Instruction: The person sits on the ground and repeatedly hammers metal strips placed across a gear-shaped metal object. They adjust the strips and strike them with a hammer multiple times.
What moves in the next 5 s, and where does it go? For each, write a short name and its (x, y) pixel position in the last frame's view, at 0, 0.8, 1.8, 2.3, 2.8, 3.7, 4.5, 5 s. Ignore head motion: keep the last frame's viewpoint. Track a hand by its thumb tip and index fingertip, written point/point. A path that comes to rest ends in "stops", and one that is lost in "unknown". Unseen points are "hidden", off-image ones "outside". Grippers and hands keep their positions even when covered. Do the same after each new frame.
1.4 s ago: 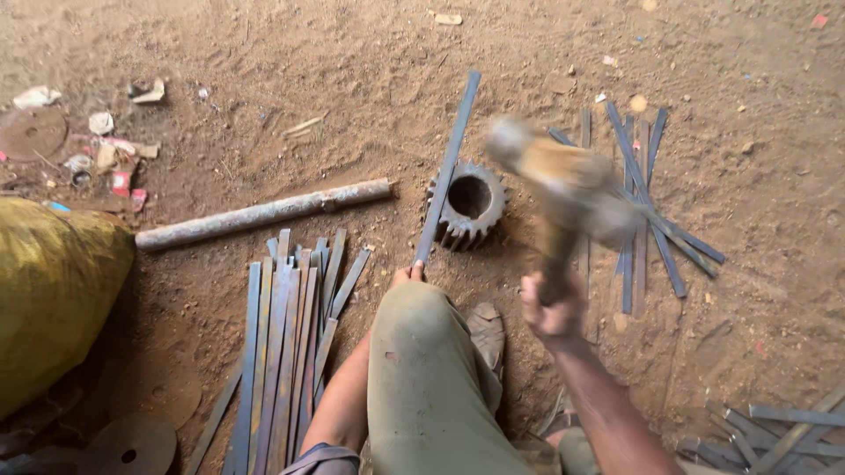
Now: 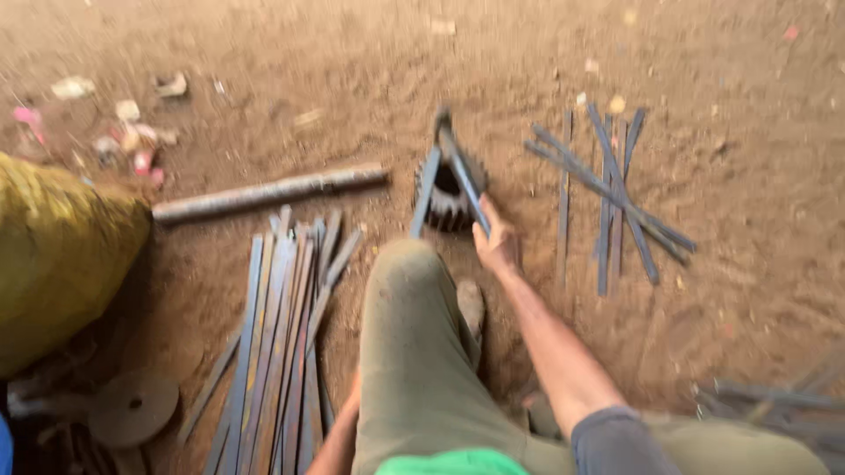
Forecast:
ball-peen hammer: (461, 172) (498, 213) (509, 221) (510, 220) (513, 222) (509, 224) (647, 251) (519, 201)
flat metal strip: (425, 195) (439, 159) (443, 142) outside (468, 144) (472, 125) (451, 179) (450, 194)
left hand: (384, 355)/(390, 348) (424, 195)/(437, 207) (426, 216)/(430, 225) (442, 107)/(415, 119) (464, 205)/(450, 208) (473, 136)/(490, 157) (434, 287)/(420, 278) (430, 298)/(413, 282)
right hand: (479, 231)/(488, 199) (509, 278)/(520, 245) (515, 288)/(527, 268) (513, 288)/(527, 266) (509, 288)/(524, 272) (501, 288)/(520, 276) (530, 233)/(536, 225) (507, 268)/(523, 258)

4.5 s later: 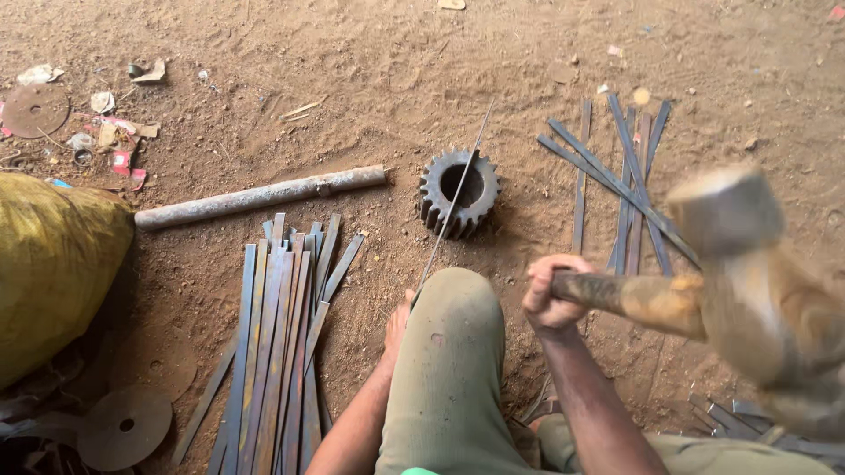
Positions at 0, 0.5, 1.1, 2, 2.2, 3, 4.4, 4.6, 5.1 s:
ball-peen hammer: (667, 301) (527, 224) (501, 250) (511, 242) (518, 224) (529, 196) (515, 245) (542, 217) (489, 227)
flat metal strip: (456, 198) (454, 210) (492, 155) (451, 210) (446, 222) (435, 246) (467, 177) (462, 191) (443, 246)
left hand: (435, 311)/(421, 300) (431, 319)/(414, 300) (492, 167)/(509, 186) (401, 307)/(411, 328) (400, 325)/(412, 351) (394, 350)/(394, 381) (428, 271)/(423, 271) (423, 295)/(416, 296) (428, 330)/(410, 327)
right hand: (540, 271)/(546, 262) (512, 294)/(529, 283) (491, 302)/(521, 272) (499, 300)/(508, 306) (505, 292)/(512, 295) (514, 286)/(520, 281) (515, 306)/(523, 309) (527, 293)/(532, 298) (509, 291)/(506, 287)

